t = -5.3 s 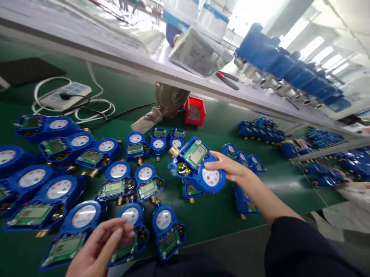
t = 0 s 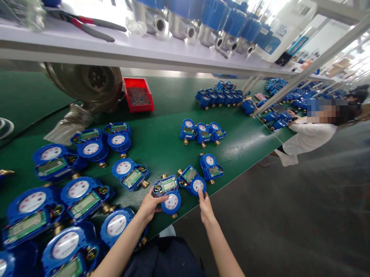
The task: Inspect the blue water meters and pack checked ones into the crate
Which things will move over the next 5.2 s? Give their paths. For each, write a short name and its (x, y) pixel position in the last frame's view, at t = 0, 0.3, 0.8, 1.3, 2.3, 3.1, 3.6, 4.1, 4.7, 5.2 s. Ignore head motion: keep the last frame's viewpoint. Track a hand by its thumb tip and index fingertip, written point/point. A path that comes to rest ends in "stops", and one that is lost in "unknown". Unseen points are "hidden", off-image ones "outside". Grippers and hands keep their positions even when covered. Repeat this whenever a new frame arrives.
blue water meter: hidden (193, 181) (188, 189) stops
left hand: (170, 195)/(163, 186) (168, 195)/(162, 187) (168, 196)/(163, 186) (172, 175)/(172, 171) (175, 180)/(175, 176) stops

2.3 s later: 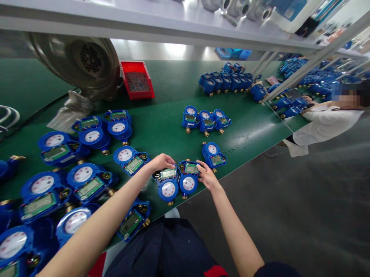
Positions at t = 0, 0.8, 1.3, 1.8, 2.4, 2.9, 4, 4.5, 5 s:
blue water meter: (188, 176) (189, 176) (188, 176) (188, 177) (188, 176) (188, 176) (195, 180) (147, 264) outside
blue water meter: (168, 183) (168, 183) (168, 184) (168, 184) (168, 184) (168, 184) (169, 179) outside outside
left hand: (176, 168)/(176, 164) (176, 168)/(176, 164) (177, 168)/(176, 164) (177, 168)/(176, 164) (176, 168)/(176, 164) (177, 168)/(176, 164) (173, 182)/(167, 175) outside outside
right hand: (199, 165)/(197, 161) (199, 166)/(197, 161) (199, 166)/(197, 161) (199, 166)/(197, 161) (199, 166)/(198, 161) (199, 166)/(198, 161) (197, 182)/(197, 173) unknown

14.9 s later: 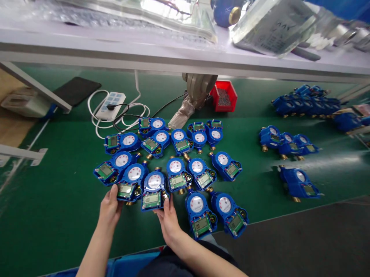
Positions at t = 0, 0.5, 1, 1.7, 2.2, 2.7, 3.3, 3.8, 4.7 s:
blue water meter: (199, 215) (199, 215) (202, 217) (183, 234) (180, 229) (182, 230) (183, 234) (186, 239) (183, 236)
blue water meter: (230, 213) (230, 213) (231, 215) (231, 222) (204, 215) (206, 215) (210, 224) (260, 236) (212, 227)
left hand: (118, 185)/(119, 185) (113, 213)/(113, 212) (199, 209)/(198, 207) (180, 227)/(179, 221) (177, 222)/(175, 216) (175, 221)/(175, 216) (164, 242)/(160, 233) (182, 256)/(176, 241) (173, 264)/(168, 250)
right hand: (168, 198)/(170, 191) (201, 255)/(187, 257) (235, 201)/(232, 203) (232, 216)/(225, 212) (209, 208)/(203, 205) (232, 199)/(226, 203) (215, 217)/(207, 215) (264, 216)/(246, 227) (210, 213)/(203, 211)

